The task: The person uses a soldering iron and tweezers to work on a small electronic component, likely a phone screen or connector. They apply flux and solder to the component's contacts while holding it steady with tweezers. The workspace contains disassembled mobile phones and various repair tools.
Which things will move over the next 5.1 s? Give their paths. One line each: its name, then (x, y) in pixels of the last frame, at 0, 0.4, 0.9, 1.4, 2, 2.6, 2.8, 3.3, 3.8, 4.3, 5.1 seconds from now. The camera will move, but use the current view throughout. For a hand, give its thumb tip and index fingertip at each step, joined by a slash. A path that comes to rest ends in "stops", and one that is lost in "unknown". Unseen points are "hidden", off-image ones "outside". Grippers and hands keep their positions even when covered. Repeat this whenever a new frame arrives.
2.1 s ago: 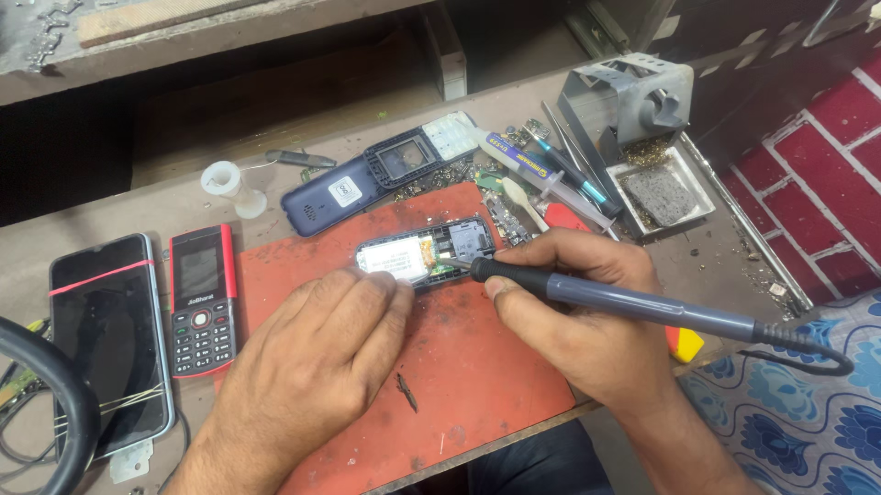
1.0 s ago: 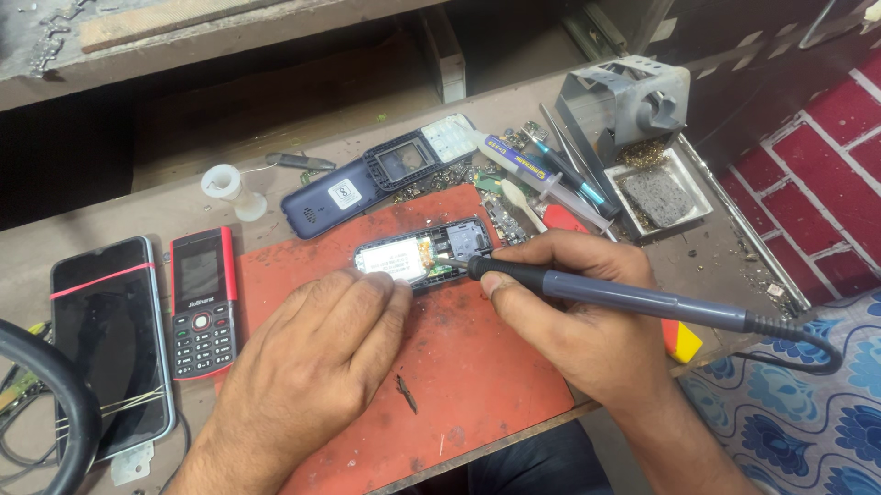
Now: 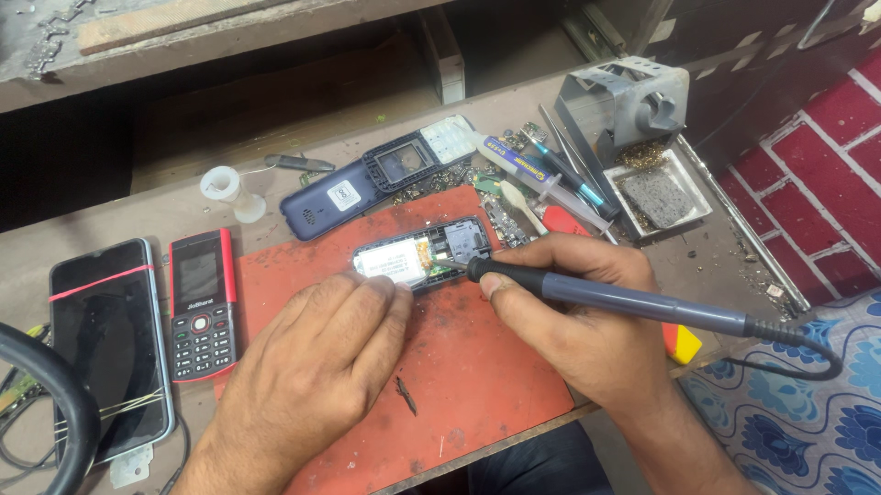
blue-grey soldering iron: (615, 300) (614, 299) (614, 299) (617, 300) (614, 300) (616, 298) (616, 306) (615, 304) (621, 304) (749, 255) (872, 192)
left hand: (383, 328)/(400, 288) (385, 327)/(402, 287) (385, 324)/(402, 284) (385, 328)/(402, 285) (386, 326)/(403, 286) (387, 325)/(400, 285) (387, 325)/(400, 285) (384, 327)/(401, 284) (382, 331)/(399, 285) (382, 330)/(392, 284) (600, 120)/(613, 77)
right hand: (497, 284)/(492, 266) (495, 284)/(493, 266) (495, 281)/(493, 264) (495, 285)/(494, 267) (494, 283)/(492, 262) (495, 279)/(494, 267) (496, 289)/(495, 268) (497, 286)/(495, 265) (499, 286)/(498, 267) (702, 219)/(660, 227) (726, 168)/(728, 157)

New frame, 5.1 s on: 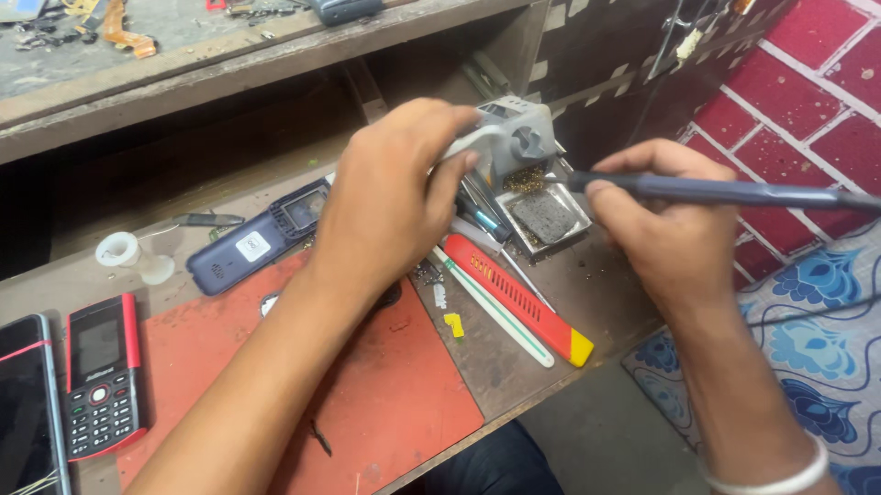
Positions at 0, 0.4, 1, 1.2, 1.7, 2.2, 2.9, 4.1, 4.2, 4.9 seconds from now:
blue-grey soldering iron: (709, 191) (635, 206) (613, 224) (608, 217) (617, 211) (622, 218) (641, 201) (626, 209) (623, 208) (640, 204)
curved metal tweezers: (458, 144) (480, 155) (474, 160) (475, 159) (473, 164) (473, 165) (473, 169) stops
left hand: (471, 153)/(473, 116) (472, 154)/(496, 126) (456, 166)/(493, 128) (455, 165)/(494, 128) (451, 170)/(493, 124) stops
right hand: (596, 182)/(598, 172) (548, 185)/(557, 165) (534, 197)/(541, 181) (545, 182)/(557, 168) (539, 182)/(541, 168) (548, 181)/(557, 176) (552, 174)/(551, 160) (550, 172)/(555, 170) (545, 183)/(548, 167) (562, 168)/(565, 168)

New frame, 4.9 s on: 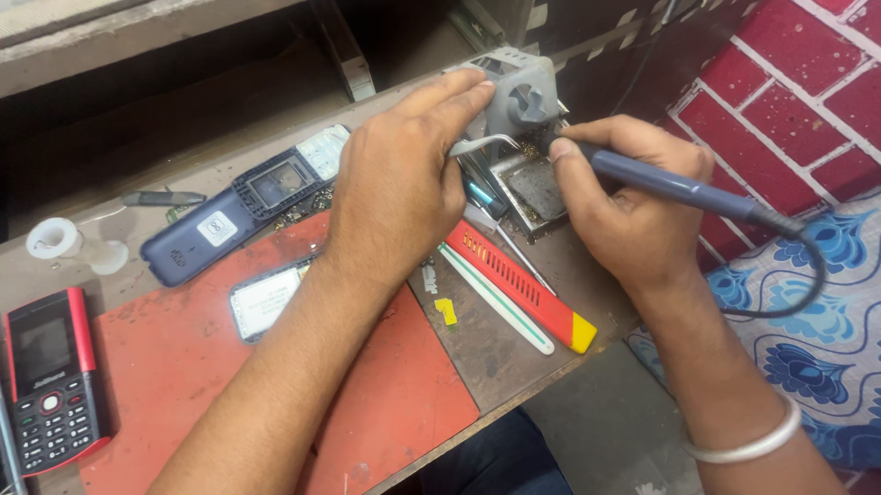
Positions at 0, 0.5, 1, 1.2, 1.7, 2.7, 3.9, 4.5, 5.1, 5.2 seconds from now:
blue-grey soldering iron: (650, 179) (665, 182) (682, 184) (734, 179) (715, 166) (715, 159) (680, 164) (745, 145) (744, 170) (711, 173)
curved metal tweezers: (467, 147) (466, 148) (468, 151) (465, 150) (471, 156) (471, 156) (468, 161) (468, 157) (461, 150) (436, 131)
left hand: (440, 148)/(487, 87) (438, 151)/(486, 87) (438, 154)/(489, 90) (436, 155)/(487, 91) (441, 160)/(492, 92) (440, 159)/(492, 88) (439, 165)/(488, 91) (437, 161)/(487, 91) (421, 145)/(475, 73) (398, 132)/(447, 50)
right hand: (563, 139)/(566, 139) (556, 145)/(553, 148) (592, 131)/(584, 132) (619, 135)/(609, 148) (607, 134)/(596, 146) (608, 128)/(601, 136) (582, 127)/(577, 117) (670, 115)/(670, 126) (677, 127)/(652, 154) (685, 126)/(639, 156)

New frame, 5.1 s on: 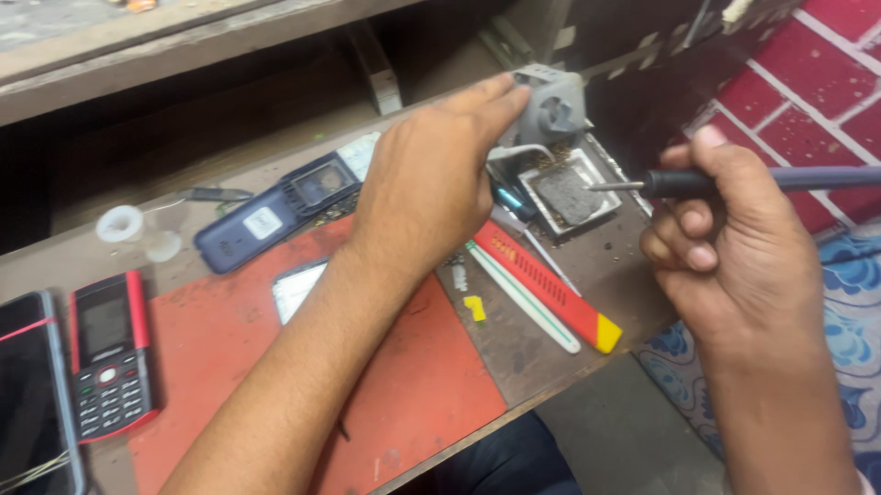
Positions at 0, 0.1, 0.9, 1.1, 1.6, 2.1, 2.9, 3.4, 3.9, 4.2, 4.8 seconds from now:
blue-grey soldering iron: (778, 180) (745, 181) (543, 214) (544, 216) (542, 216) (540, 218) (540, 218) (539, 220) (544, 228) stops
curved metal tweezers: (502, 153) (481, 134) (116, 204) (153, 213) (246, 262) (240, 268) (245, 268) (209, 250) (111, 207) (56, 202) hidden
white solder wire spool: (139, 234) (139, 234) (143, 235) (183, 221) (310, 265) (305, 272) (302, 272) (253, 249) (136, 225) (106, 235) (106, 235)
left hand: (465, 147)/(520, 82) (446, 133)/(497, 60) (152, 236)/(130, 202) (192, 229)/(180, 181) (315, 275)/(299, 226) (317, 274)/(298, 233) (319, 276)/(303, 235) (278, 255)/(259, 210) (155, 229)/(132, 201) (130, 230)/(60, 169) (313, 341)/(319, 294)
right hand: (712, 138)/(687, 163) (721, 135)/(674, 163) (496, 201)/(493, 211) (498, 203)/(495, 215) (501, 204)/(491, 212) (495, 206)/(483, 215) (494, 209)/(482, 219) (496, 209)/(481, 220) (486, 219)/(465, 218) stops

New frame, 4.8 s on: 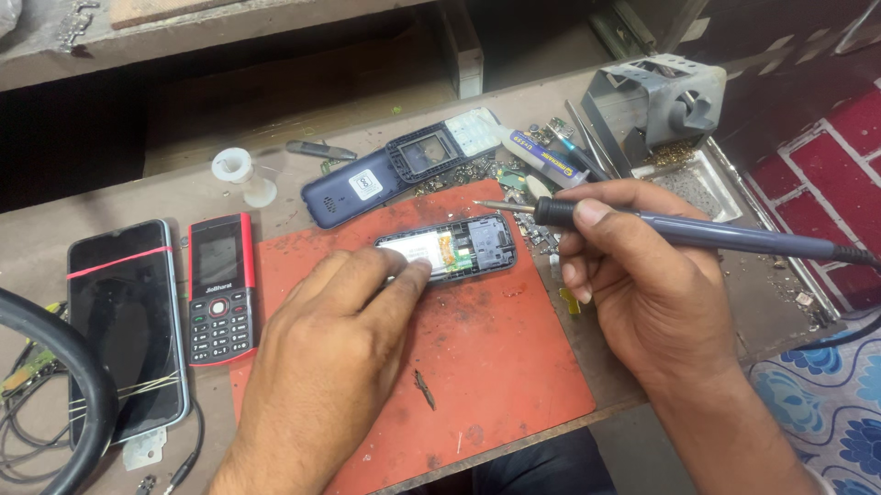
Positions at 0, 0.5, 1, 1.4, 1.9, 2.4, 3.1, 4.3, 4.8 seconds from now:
blue-grey soldering iron: (665, 227) (665, 238) (644, 292) (639, 295) (640, 295) (638, 294) stops
left hand: (406, 310)/(420, 264) (416, 313)/(420, 272) (420, 318)/(424, 281) (422, 315)/(423, 278) stops
right hand: (597, 210)/(570, 203) (582, 223)/(555, 207) (526, 282)/(519, 250) (525, 289)/(515, 257) (527, 293)/(515, 260) (525, 291)/(515, 259) stops

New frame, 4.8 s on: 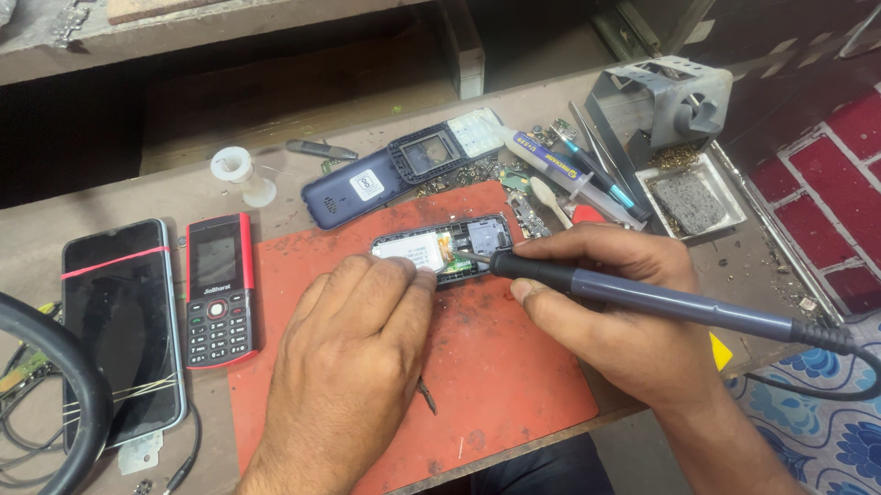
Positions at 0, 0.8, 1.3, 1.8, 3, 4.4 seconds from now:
blue-grey soldering iron: (639, 296) (640, 298) (635, 296) (636, 298) (635, 299) (626, 325)

